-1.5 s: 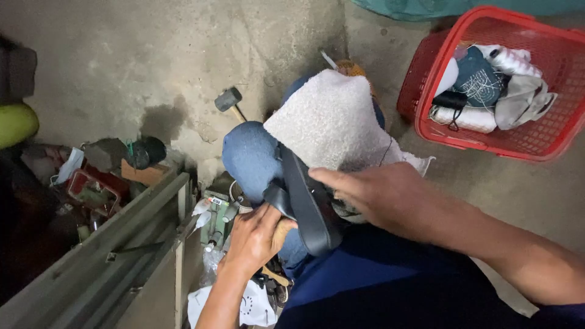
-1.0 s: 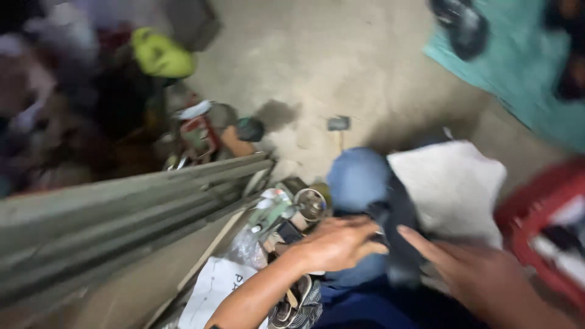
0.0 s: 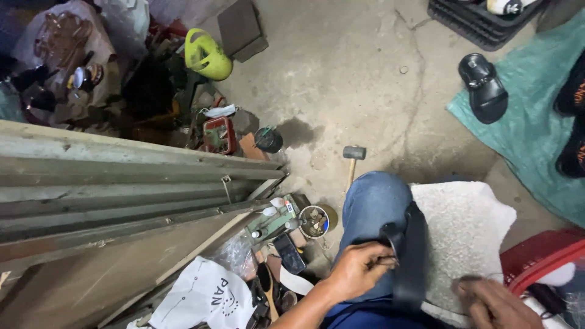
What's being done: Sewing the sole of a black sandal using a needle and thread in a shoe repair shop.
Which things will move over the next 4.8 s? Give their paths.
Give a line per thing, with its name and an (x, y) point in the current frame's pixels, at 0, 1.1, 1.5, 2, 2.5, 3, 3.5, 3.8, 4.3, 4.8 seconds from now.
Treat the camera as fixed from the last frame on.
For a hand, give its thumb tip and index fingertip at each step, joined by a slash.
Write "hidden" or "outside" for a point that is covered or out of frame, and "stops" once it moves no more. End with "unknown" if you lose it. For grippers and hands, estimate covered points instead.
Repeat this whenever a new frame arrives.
black sandal: (409, 256) (418, 258) (408, 259) (417, 260) (426, 260) (430, 254) (451, 251) (451, 254) (434, 248) (408, 245)
stitching awl needle: (382, 260) (390, 257) (373, 279) (378, 272) (406, 267) (403, 255) (417, 254) (433, 250) (381, 267) (367, 276)
left hand: (386, 267)/(391, 259) (389, 256)/(395, 255) (386, 264)/(391, 265) (394, 273)/(381, 278) (396, 265)/(408, 250) (399, 260)/(409, 251) (419, 249)/(427, 251) (434, 246)/(437, 247) (401, 272)/(405, 277) (367, 283)/(360, 294)
right hand: (481, 305)/(461, 293) (412, 302)/(458, 326) (391, 304)/(411, 256) (399, 307)/(422, 261) (412, 308)/(443, 258) (418, 306)/(451, 254) (437, 307)/(467, 246) (443, 307)/(475, 248) (421, 303)/(452, 245) outside

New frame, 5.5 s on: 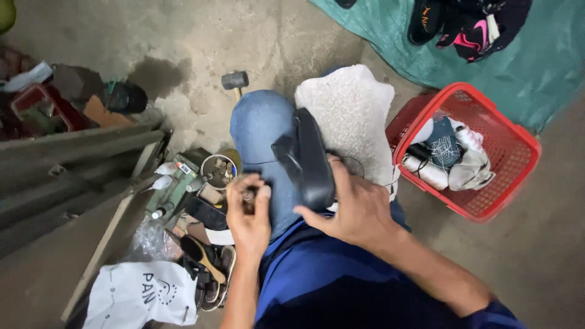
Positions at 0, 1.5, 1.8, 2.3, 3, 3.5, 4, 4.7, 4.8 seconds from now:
black sandal: (308, 160) (367, 145) (433, 103) (487, 65) (436, 218) (436, 220) (441, 196) (357, 111) (346, 137)
stitching awl needle: (249, 194) (178, 171) (210, 148) (311, 108) (325, 96) hidden hidden (248, 92) (235, 131)
left hand: (267, 187)/(262, 183) (187, 187)/(178, 178) (211, 176)/(208, 153) (309, 118)/(308, 105) (323, 98)/(325, 98) (325, 107)/(329, 103) (327, 111)/(325, 110) (241, 116)/(239, 97) (230, 147)/(231, 124)
right hand: (299, 207)/(329, 157) (449, 169)/(413, 162) (500, 169)/(473, 144) (531, 134)/(527, 105) (331, 111)/(337, 116) (329, 113)/(337, 117) (335, 118)/(340, 115) (431, 148)/(409, 123) (409, 168)/(400, 142)

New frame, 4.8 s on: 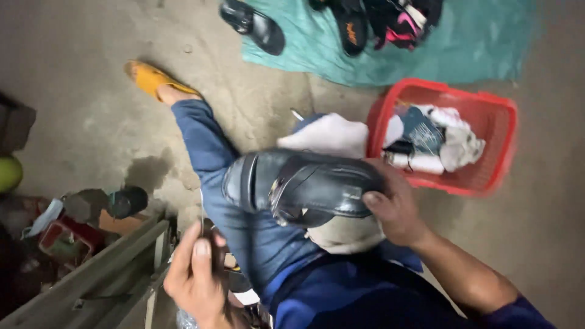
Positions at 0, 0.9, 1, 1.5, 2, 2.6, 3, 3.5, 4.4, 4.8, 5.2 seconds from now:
black sandal: (304, 186) (310, 201) (311, 201) (311, 203) (309, 203) (305, 200) (306, 200) (299, 209) (292, 222) (295, 223) (296, 227)
stitching awl needle: (204, 230) (318, 219) (318, 218) (319, 219) (310, 214) (312, 213) (311, 210) (289, 227) (275, 239) (282, 238) (275, 242)
left hand: (205, 246)/(197, 227) (311, 243)/(316, 220) (310, 244)/(317, 219) (311, 243)/(316, 221) (303, 242)/(306, 220) (306, 241)/(307, 217) (304, 238)/(307, 213) (277, 262)/(285, 232) (259, 266)/(273, 241) (267, 257)/(282, 235) (274, 248)/(276, 243)
right hand: (367, 197)/(354, 169) (370, 203)/(351, 174) (370, 202)/(347, 182) (368, 211)/(347, 193) (354, 214)/(345, 197) (359, 202)/(344, 203) (360, 203)/(344, 202) (334, 247)/(330, 198) (306, 266)/(316, 215) (312, 269)/(318, 217) (312, 273)/(317, 220)

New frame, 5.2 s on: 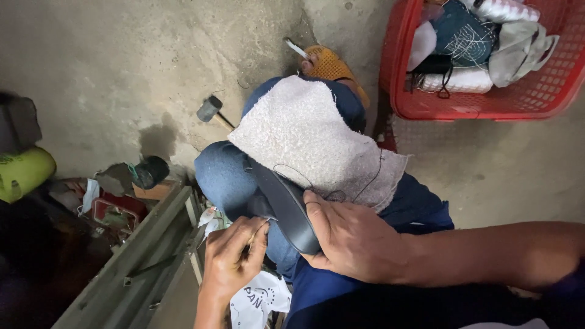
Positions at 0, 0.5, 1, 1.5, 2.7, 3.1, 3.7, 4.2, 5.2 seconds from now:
black sandal: (285, 205) (276, 201) (242, 205) (265, 204) (264, 196) (267, 202) (276, 205) (279, 203) (282, 190)
stitching awl needle: (263, 223) (256, 226) (206, 227) (232, 227) (236, 213) (241, 223) (251, 223) (258, 223) (245, 234)
black thread: (296, 172) (296, 172) (296, 172) (296, 172) (294, 186) (263, 202) (314, 182) (302, 180) (281, 225)
left hand: (263, 230)/(264, 225) (265, 220)/(264, 225) (218, 222)/(220, 218) (239, 227)/(237, 231) (239, 213)/(243, 223) (247, 227)/(248, 225) (259, 217)/(247, 237) (269, 226)/(254, 235) (256, 231)/(263, 238)
right hand: (307, 250)/(307, 196) (303, 248)/(297, 195) (386, 127)/(387, 126) (289, 206)/(286, 197) (284, 194)/(258, 182) (293, 200)/(273, 195) (294, 212)/(270, 208) (301, 205)/(277, 201) (325, 229)/(324, 236)

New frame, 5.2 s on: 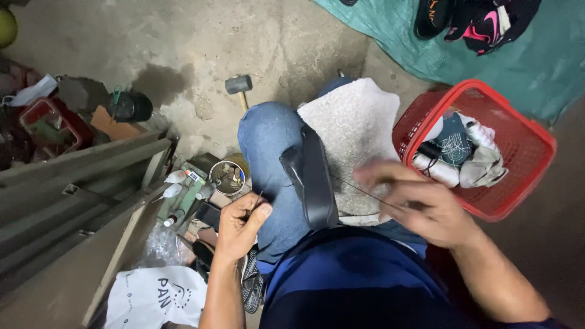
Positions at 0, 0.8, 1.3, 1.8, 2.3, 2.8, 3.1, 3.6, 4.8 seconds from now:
black sandal: (314, 178) (329, 167) (334, 165) (339, 175) (336, 173) (336, 166) (334, 167) (329, 172) (336, 162)
stitching awl needle: (255, 203) (298, 208) (323, 182) (307, 222) (308, 227) (313, 220) (304, 210) (297, 235) (318, 204)
black thread: (361, 190) hidden hidden (369, 162) (385, 167) (362, 179) (347, 186) (319, 200) hidden
left hand: (270, 204)/(268, 215) (319, 205)/(318, 213) (322, 176)/(325, 177) (332, 212)/(335, 212) (332, 231)/(335, 226) (332, 217)/(334, 214) (322, 199)/(328, 200) (316, 227)/(321, 225) (308, 232)/(307, 205)
right hand: (386, 212)/(376, 220) (343, 218)/(382, 199) (350, 210)/(388, 206) (389, 169)/(401, 180) (496, 166)/(494, 198) (354, 211)/(364, 160) (344, 215)/(363, 165) (348, 222)/(362, 167) (393, 179)/(396, 196)

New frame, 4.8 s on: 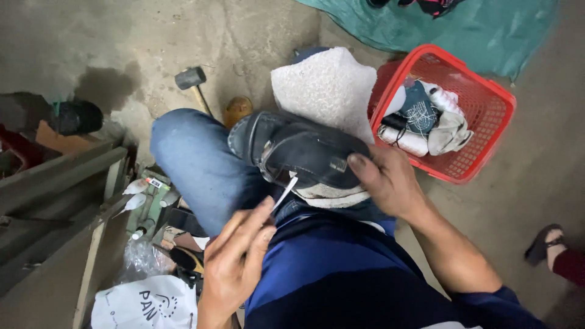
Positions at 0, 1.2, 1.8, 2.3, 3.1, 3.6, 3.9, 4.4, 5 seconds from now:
black sandal: (300, 151) (294, 152) (298, 166) (300, 168) (297, 179) (270, 171) (248, 175) (276, 172) (292, 177)
stitching awl needle: (280, 199) (306, 167) (280, 182) (281, 185) (284, 185) (226, 178) (207, 177) (235, 181) (276, 194)
left hand: (274, 230)/(269, 202) (293, 199)/(303, 169) (254, 210)/(275, 184) (254, 214)/(279, 187) (280, 191)/(281, 188) (232, 182)/(238, 177) (218, 180)/(223, 177) (242, 188)/(243, 186) (283, 211)/(278, 201)
right hand: (356, 161)/(362, 177) (349, 165)/(333, 156) (307, 206)/(330, 174) (307, 205)/(329, 170) (305, 219)/(327, 175) (277, 233)/(295, 176) (411, 129)/(417, 119) (310, 179)/(306, 145) (306, 219)/(312, 173)

